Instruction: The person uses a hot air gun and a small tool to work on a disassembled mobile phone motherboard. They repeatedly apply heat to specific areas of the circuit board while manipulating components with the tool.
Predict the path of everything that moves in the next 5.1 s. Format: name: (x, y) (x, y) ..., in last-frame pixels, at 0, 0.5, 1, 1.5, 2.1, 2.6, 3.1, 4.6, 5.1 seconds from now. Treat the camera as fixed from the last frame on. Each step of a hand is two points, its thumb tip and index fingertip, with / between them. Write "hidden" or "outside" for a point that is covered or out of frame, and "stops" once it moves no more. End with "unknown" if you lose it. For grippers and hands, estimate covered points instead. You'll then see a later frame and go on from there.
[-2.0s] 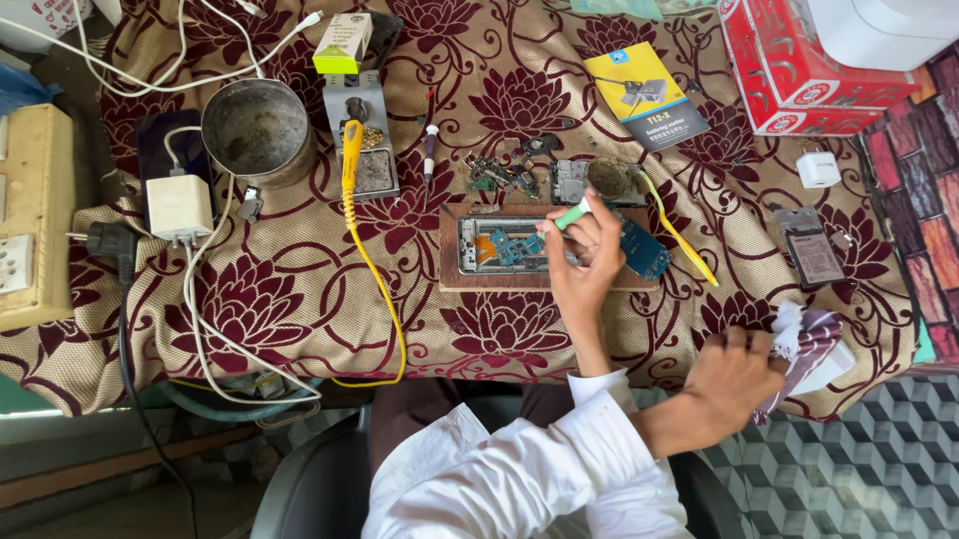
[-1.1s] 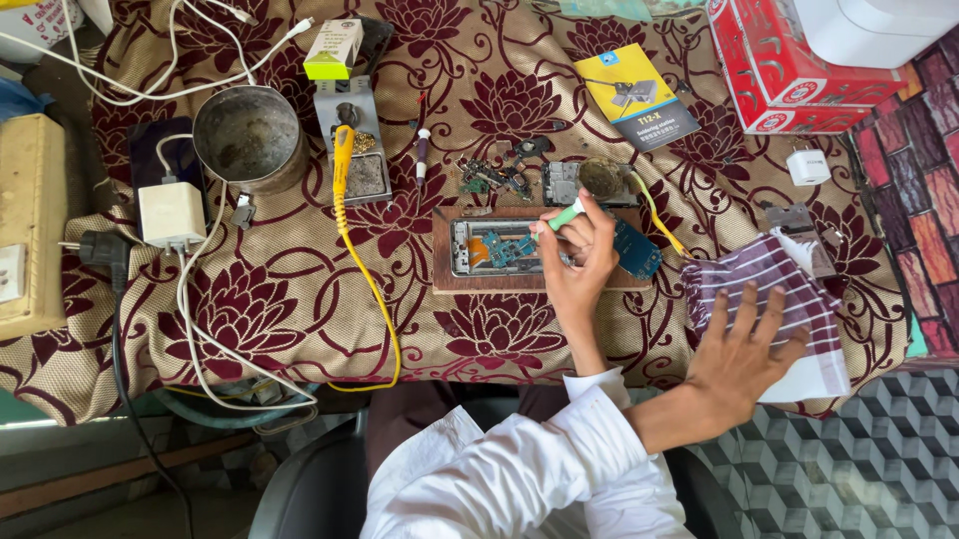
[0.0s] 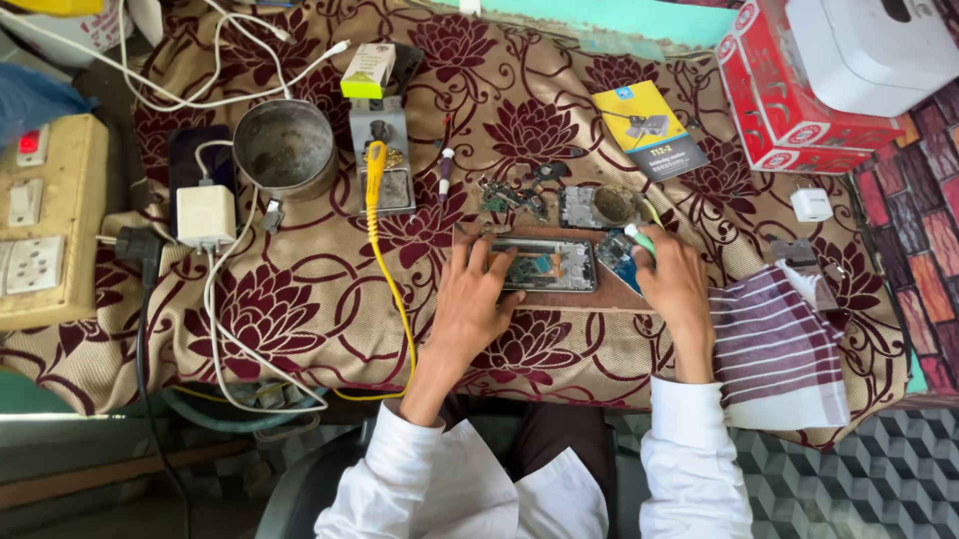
green screwdriver with white cap: (641, 241) (642, 248) (646, 251) (655, 242) (766, 249) (560, 248) (569, 264) (577, 263) (658, 231)
large blue phone motherboard: (620, 260) (622, 258) (628, 268) (635, 266) (711, 260) (544, 276) (529, 266) stops
small teal circuit board: (535, 266) (535, 266) (537, 268) (566, 261) (649, 268) stops
left hand: (521, 297)/(510, 250) (522, 296)/(513, 261) (527, 292)/(518, 259) (561, 271)/(561, 252) (632, 284)/(637, 245) (504, 311)/(482, 228) (498, 299)/(485, 226) (508, 298)/(494, 242) (518, 292)/(499, 236)
right hand: (638, 247)/(640, 225) (611, 277)/(638, 252) (611, 279)/(637, 270) (614, 277)/(647, 251) (724, 246)/(733, 252) (539, 266)/(540, 246) (555, 298)/(552, 254) (562, 292)/(559, 258) (643, 242)/(638, 232)

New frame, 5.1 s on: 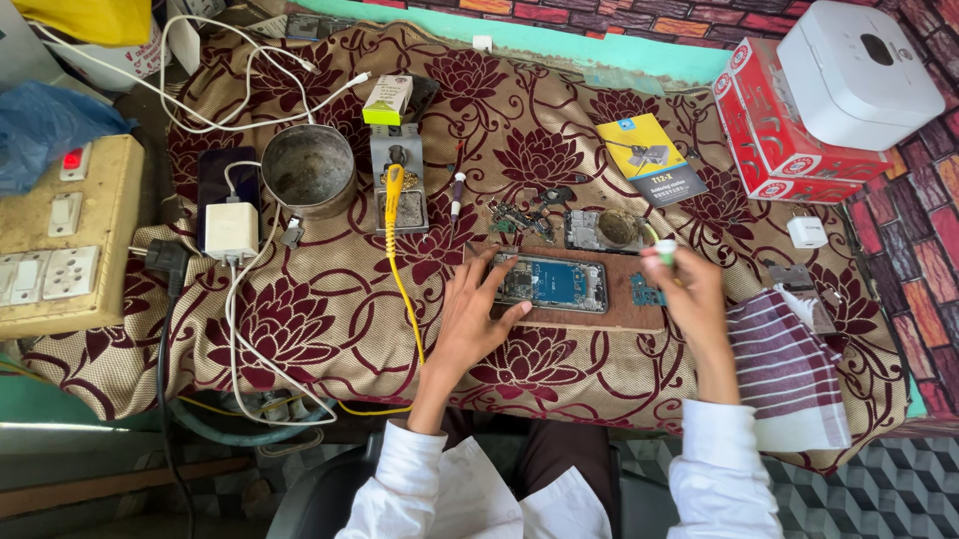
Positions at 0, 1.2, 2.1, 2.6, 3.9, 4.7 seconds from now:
green screwdriver with white cap: (664, 255) (571, 252) (571, 230) (574, 267) (277, 345) (280, 352)
yellow soldering iron: (394, 187) (394, 187) (394, 187) (394, 187) (390, 181) (408, 172)
left hand: (530, 309)/(512, 256) (532, 309)/(514, 270) (533, 310)/(500, 248) (542, 310)/(517, 259) (256, 353)/(271, 325) (264, 362)/(281, 338)
right hand: (649, 264)/(644, 254) (552, 255)/(552, 248) (553, 234)/(552, 231) (555, 273)/(557, 262) (389, 215)/(384, 200) (401, 166)/(401, 159)

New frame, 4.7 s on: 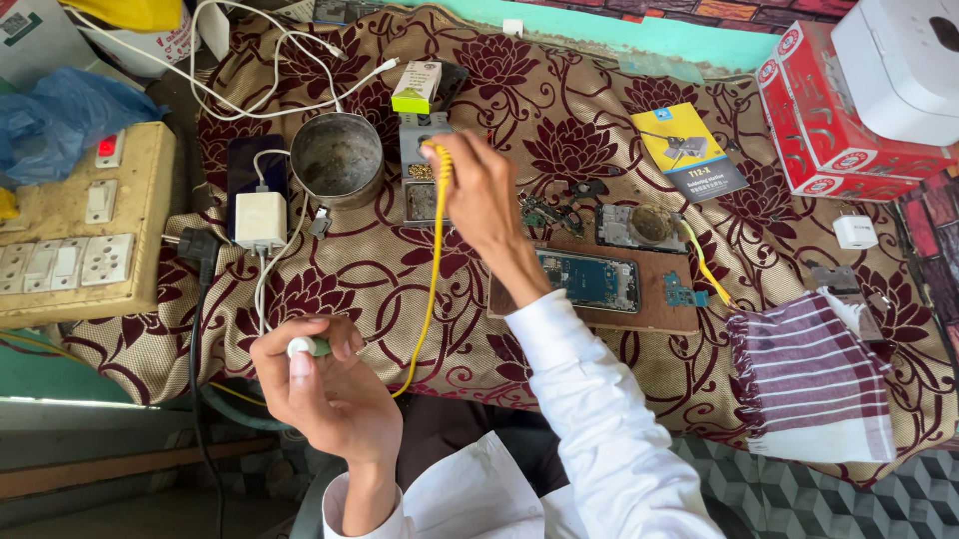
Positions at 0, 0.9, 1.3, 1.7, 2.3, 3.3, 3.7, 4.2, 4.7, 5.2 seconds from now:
green screwdriver with white cap: (313, 347) (334, 338) (330, 342) (389, 344) (502, 240) (470, 249) hidden hidden hidden hidden
yellow soldering iron: (439, 159) (413, 178) (428, 165) (597, 193) (685, 263) (658, 300) (681, 308) (680, 305) (680, 281) (680, 276)
left hand: (298, 358)/(313, 332) (325, 344)/(337, 322) (321, 345)/(333, 326) (397, 336)/(403, 327) (484, 215)/(489, 238) (487, 235)/(476, 267) (489, 238)/(489, 274) (503, 234)/(499, 281) stops
right hand: (431, 152)/(431, 145) (415, 218)/(405, 198) (423, 180)/(428, 166) (648, 193)/(652, 195) (747, 255)/(742, 261) (659, 295)/(646, 283) (673, 314)/(670, 291) (671, 304)/(664, 291) (679, 275)/(677, 289) (676, 272)/(672, 281)

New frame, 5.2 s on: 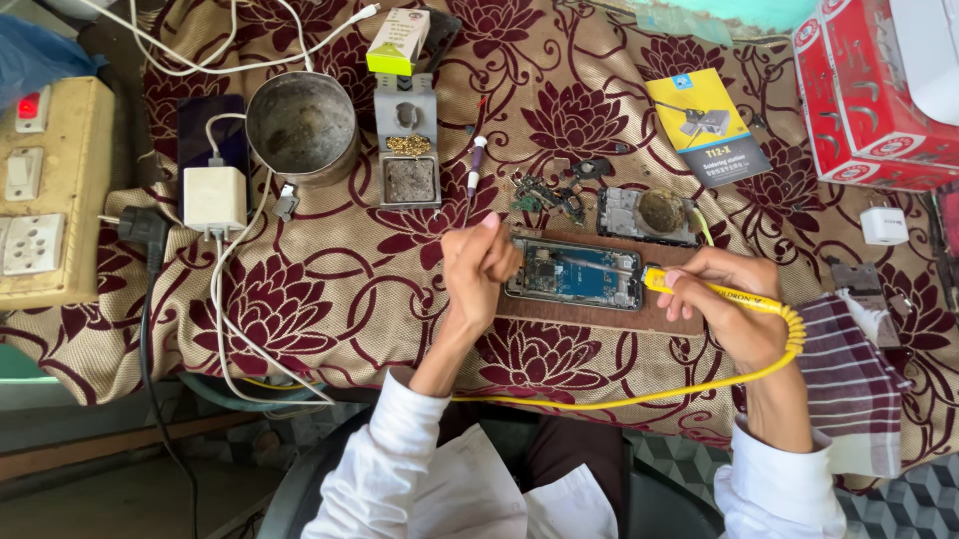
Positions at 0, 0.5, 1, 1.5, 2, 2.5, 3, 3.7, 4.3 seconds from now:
left hand: (484, 222)/(479, 274) (512, 245)/(501, 293) (511, 243)/(498, 290) (508, 237)/(494, 285) (510, 238)/(496, 287) (513, 240)/(495, 288) (511, 238)/(494, 287) (507, 236)/(492, 282) (483, 203)/(478, 250)
right hand: (675, 279)/(670, 288) (672, 279)/(670, 291) (681, 259)/(673, 275) (667, 281)/(662, 274) (676, 255)/(670, 275) (661, 278)/(657, 275) (671, 260)/(665, 278) (666, 284)/(661, 280) (665, 284)/(661, 281)

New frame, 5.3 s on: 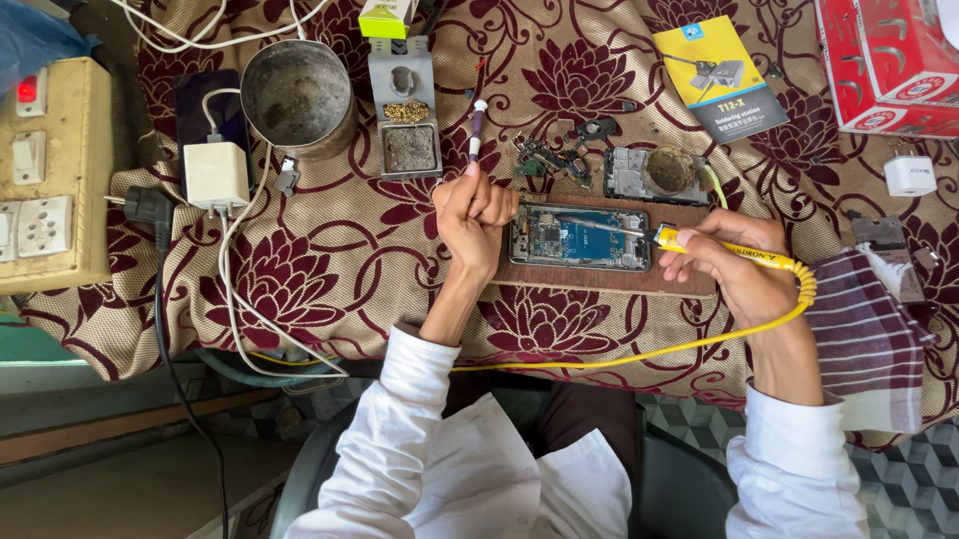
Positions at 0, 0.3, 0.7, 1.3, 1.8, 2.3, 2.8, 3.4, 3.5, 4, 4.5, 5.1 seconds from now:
yellow soldering iron: (692, 244) (694, 244) (693, 242) (698, 254) (671, 291) (650, 302) (679, 282) (755, 227) (751, 222) (744, 234) (685, 286) (668, 292)
left hand: (466, 165)/(468, 214) (469, 166)/(469, 214) (470, 169)/(470, 216) (511, 229)/(503, 278) (513, 231)/(503, 281) (512, 232)/(505, 283) (514, 234)/(503, 283) (519, 232)/(504, 279) (522, 230)/(506, 278) (520, 231)/(505, 280) (515, 234)/(501, 282) (513, 234)/(504, 284)
right hand: (686, 239)/(681, 249) (690, 234)/(684, 250) (689, 229)/(682, 245) (694, 243)/(686, 258) (655, 282)/(652, 275) (635, 294)/(639, 281) (668, 269)/(668, 264) (752, 214)/(749, 218) (749, 209)/(746, 213) (734, 221)/(741, 226) (680, 276)/(672, 270) (662, 282)/(656, 281)

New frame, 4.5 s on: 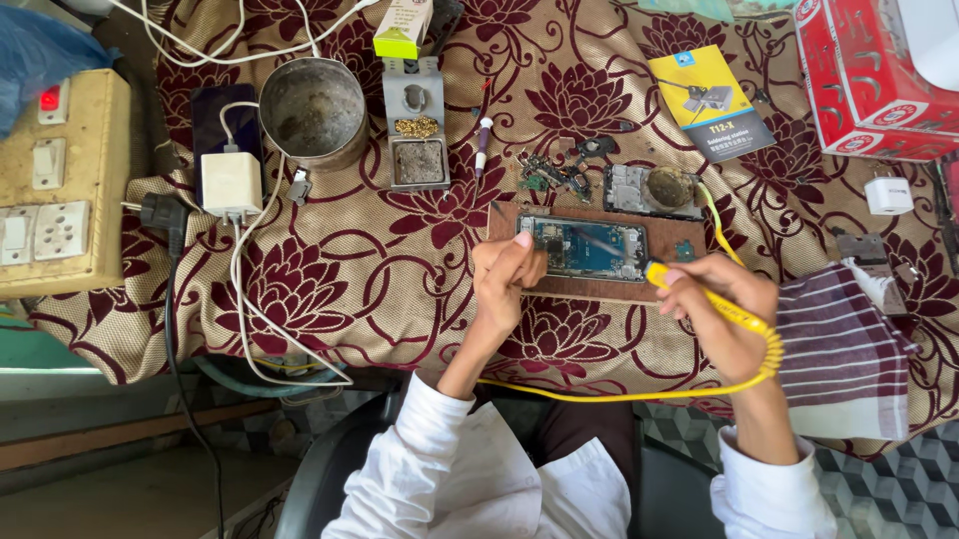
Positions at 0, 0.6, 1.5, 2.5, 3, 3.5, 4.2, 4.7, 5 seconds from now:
yellow soldering iron: (682, 287) (666, 293) (653, 303) (669, 274) (670, 267) (660, 278) (661, 287) (649, 306) (644, 305)
right hand: (677, 277)/(670, 272) (660, 283)/(654, 283) (641, 295)/(636, 297) (652, 269)/(651, 270) (661, 255)/(656, 271) (646, 277)/(643, 271) (645, 285)/(641, 279) (642, 296)/(635, 301) (637, 297)/(631, 302)

